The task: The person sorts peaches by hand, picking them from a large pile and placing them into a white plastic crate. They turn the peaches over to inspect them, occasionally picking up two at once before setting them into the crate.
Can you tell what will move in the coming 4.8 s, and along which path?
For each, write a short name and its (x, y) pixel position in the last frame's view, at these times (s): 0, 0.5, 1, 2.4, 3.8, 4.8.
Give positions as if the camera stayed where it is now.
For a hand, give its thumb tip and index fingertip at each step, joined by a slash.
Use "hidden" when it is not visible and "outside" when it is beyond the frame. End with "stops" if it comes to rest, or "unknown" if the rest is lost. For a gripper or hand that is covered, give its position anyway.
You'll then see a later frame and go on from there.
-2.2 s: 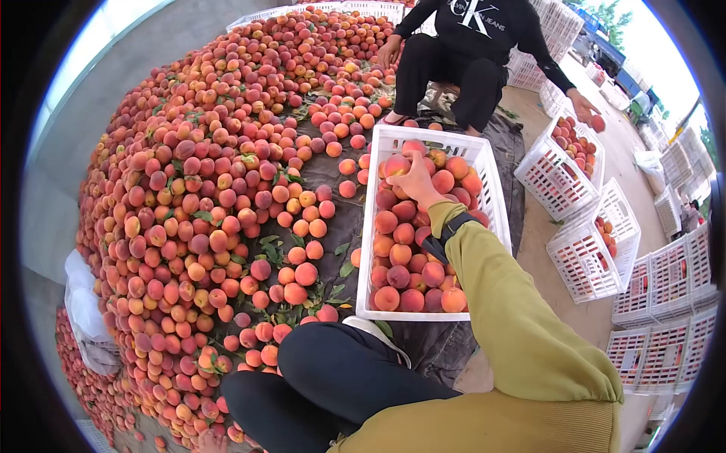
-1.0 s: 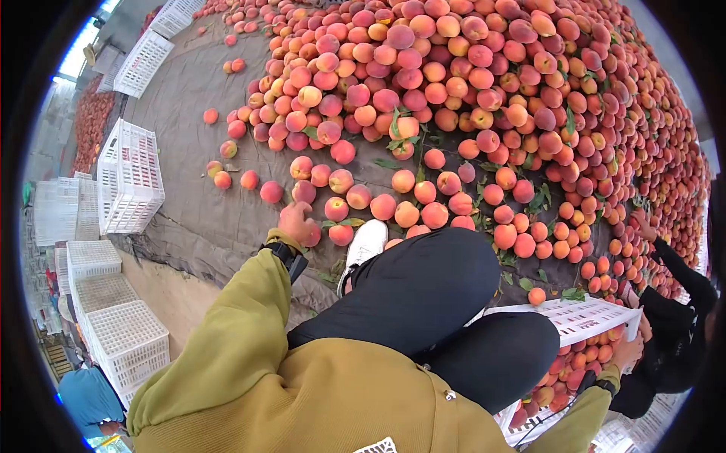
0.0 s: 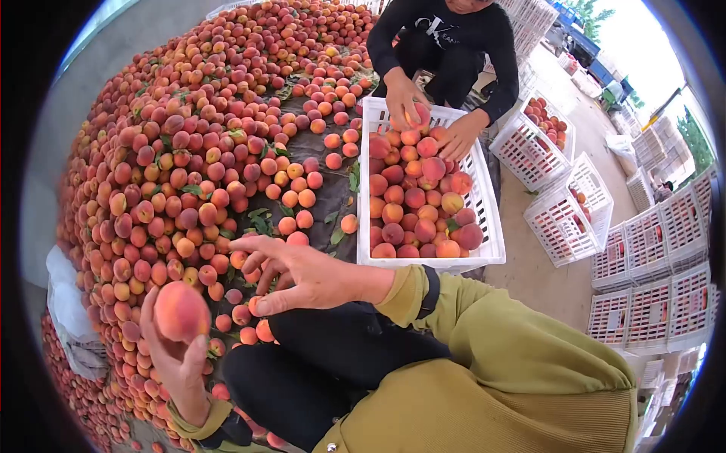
red and yellow peach: (181, 311) (422, 197) (380, 159) hidden (378, 162) (378, 162)
pink-red peach: hidden hidden hidden (274, 440) (377, 189) hidden
left hand: (197, 336)/(155, 291) (186, 374)/(186, 368) (239, 422)/(239, 418) (272, 442)/(264, 445) (212, 388)/(203, 379) (296, 441)/(294, 439)
right hand: (262, 312)/(237, 244) (419, 194)/(414, 189) (377, 172)/(387, 149) (382, 161)/(391, 139) (369, 202)/(386, 176) (403, 181)/(396, 155)

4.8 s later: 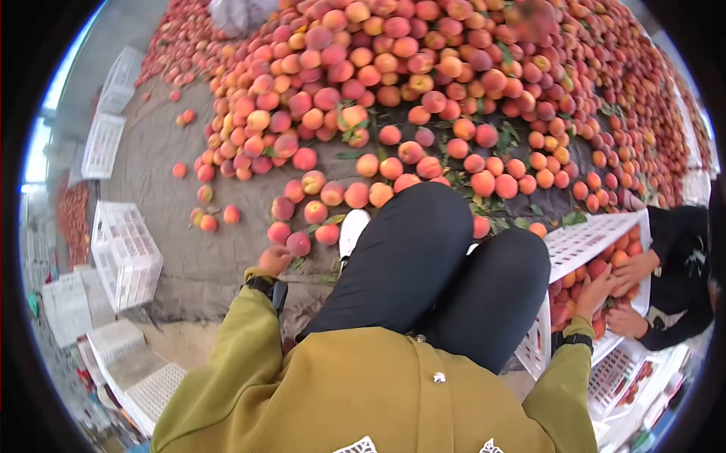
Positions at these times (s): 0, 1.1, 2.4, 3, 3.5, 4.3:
coral-red peach: (279, 233) (328, 109) (594, 276) (592, 272) (593, 264) (590, 258)
deep pink peach: (298, 243) (298, 243) (298, 243) (305, 239) (289, 183) (422, 172)
left hand: (289, 257)/(288, 253) (345, 121)/(329, 93) (300, 271)/(299, 268) (313, 245)/(303, 233) (262, 165)/(280, 162) (389, 123)/(408, 112)
right hand: (590, 275)/(612, 262) (579, 270)/(599, 247) (576, 265)/(594, 249) (573, 269)/(587, 262) (582, 272)/(605, 265) (590, 268)/(606, 260)

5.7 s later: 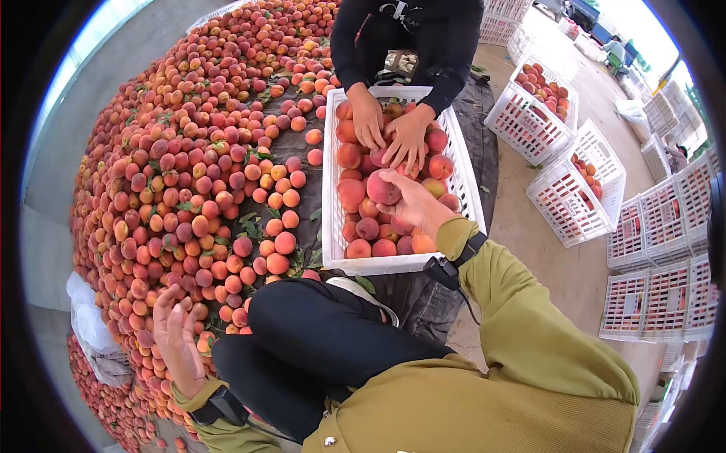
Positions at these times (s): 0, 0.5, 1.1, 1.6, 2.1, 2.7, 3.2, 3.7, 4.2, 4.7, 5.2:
deep pink peach: (383, 187) (375, 174) (374, 172) (368, 172) (368, 175) hidden hidden hidden (365, 169) stops
peach with a yellow-green patch: (262, 419) (262, 419) (262, 419) (262, 419) (262, 419) (262, 419) (266, 420) (197, 394) (341, 204) (371, 193) (371, 194)
left hand: (173, 306)/(173, 290) (217, 414)/(220, 413) (248, 421)/(248, 421) (262, 424)/(258, 420) (268, 426)/(266, 424) (276, 418)/(278, 417) (274, 419)/(260, 422) (200, 388)/(194, 388) (197, 328)/(174, 302) (259, 416)/(258, 414) (277, 415)/(277, 412)
right hand: (384, 175)/(380, 175) (371, 186)/(384, 160) (370, 193)/(377, 156) (377, 186)/(371, 158) (378, 187)/(371, 159) (378, 183)/(362, 164) (349, 193)/(341, 164) (318, 240)/(323, 223) (338, 204)/(333, 193) (374, 209)/(376, 182) (382, 202)/(376, 182)

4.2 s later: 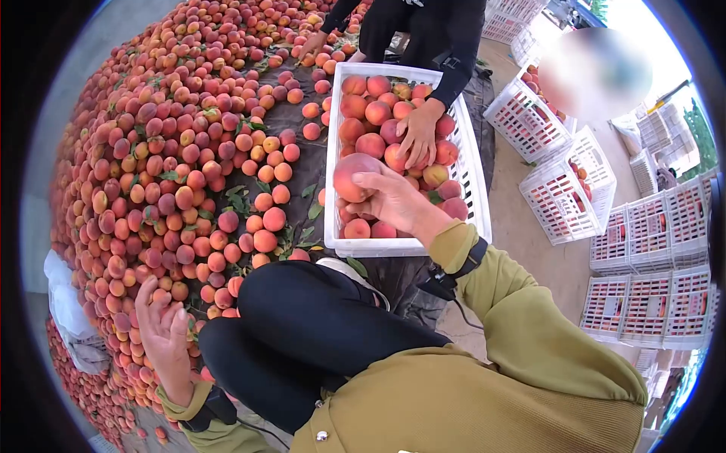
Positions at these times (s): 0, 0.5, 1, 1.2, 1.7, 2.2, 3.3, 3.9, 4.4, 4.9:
peach with a yellow-green patch: (356, 178) (375, 171) (372, 173) (366, 176) (373, 174) (377, 172) (379, 170) (379, 171) (381, 174) (381, 186)
pink and yellow peach: (232, 393) (232, 393) (232, 393) (232, 393) (226, 378) (221, 382) (357, 187) (353, 165) stops
left hand: (186, 315)/(158, 284) (243, 405)/(242, 403) (261, 403)/(261, 400) (264, 395)/(263, 394) (229, 378)/(217, 378) (218, 379)/(214, 373) (351, 203)/(361, 168) (355, 205)/(354, 175) (360, 201)/(373, 161) (360, 201)/(362, 166)
right hand: (355, 178)/(345, 167) (377, 189)/(382, 160) (385, 182)/(381, 161) (374, 181)/(372, 158) (388, 182)/(375, 153) (392, 186)/(386, 150) (385, 177)/(390, 162) (385, 179)/(390, 162) (389, 190)/(395, 166) (382, 204)/(386, 172)

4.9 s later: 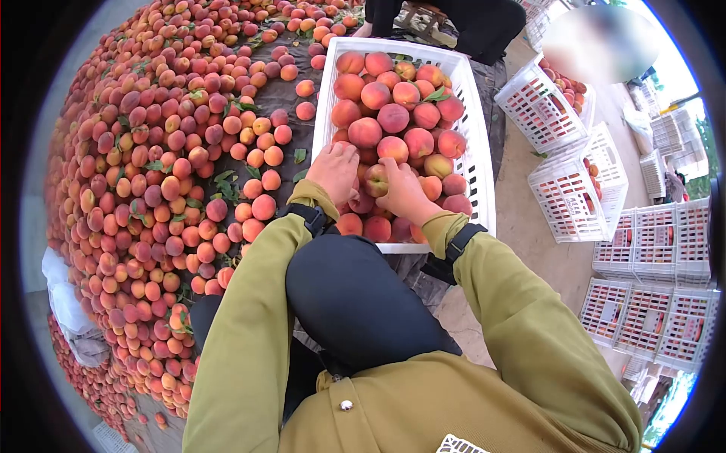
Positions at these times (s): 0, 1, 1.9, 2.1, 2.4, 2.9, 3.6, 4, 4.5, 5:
peach with a yellow-green patch: (377, 179) (374, 159) (377, 159) (382, 160) (381, 162) (373, 163) stops
pink and yellow peach: (341, 159) (341, 159) hidden hidden hidden hidden (344, 182) stops
orange peach with a leaf: (180, 317) (180, 317) (180, 317) (180, 317) (181, 315) (152, 307) (302, 190) (354, 211) (345, 214) (346, 214)
left hand: (352, 196)/(356, 156) (350, 195)/(356, 156) (195, 203)/(189, 182) (186, 310)/(175, 303) (189, 313)/(171, 311) (128, 305)/(149, 288) (288, 174)/(307, 171) (367, 200)/(351, 204) (343, 189)/(337, 177) (177, 324)/(174, 320)
right hand: (377, 199)/(382, 163) (368, 177)/(387, 148) (367, 171)/(390, 149) (374, 182)/(397, 145) (377, 186)/(396, 146) (383, 182)/(390, 153) (387, 192)/(385, 163) (381, 201)/(378, 165) (369, 224)/(368, 185) (373, 205)/(374, 175)

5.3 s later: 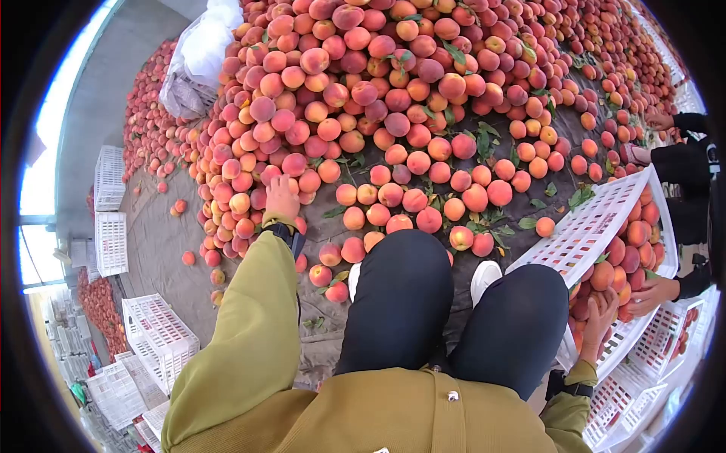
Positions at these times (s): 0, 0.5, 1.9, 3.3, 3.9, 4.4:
red peach: (285, 187) (322, 177) (588, 295) (587, 294) (587, 295) hidden
dusky red peach: hidden hidden hidden (315, 186) (604, 333) (585, 316)
left hand: (294, 193)/(288, 178) (332, 179)/(328, 165) (587, 307)/(586, 281) (328, 191)/(313, 174) (592, 354)/(612, 322) (571, 331)/(599, 311)
right hand: (591, 300)/(607, 285) (593, 301)/(609, 285) (577, 303)/(612, 286) (575, 308)/(598, 289) (578, 302)/(593, 282) (593, 305)/(602, 284)

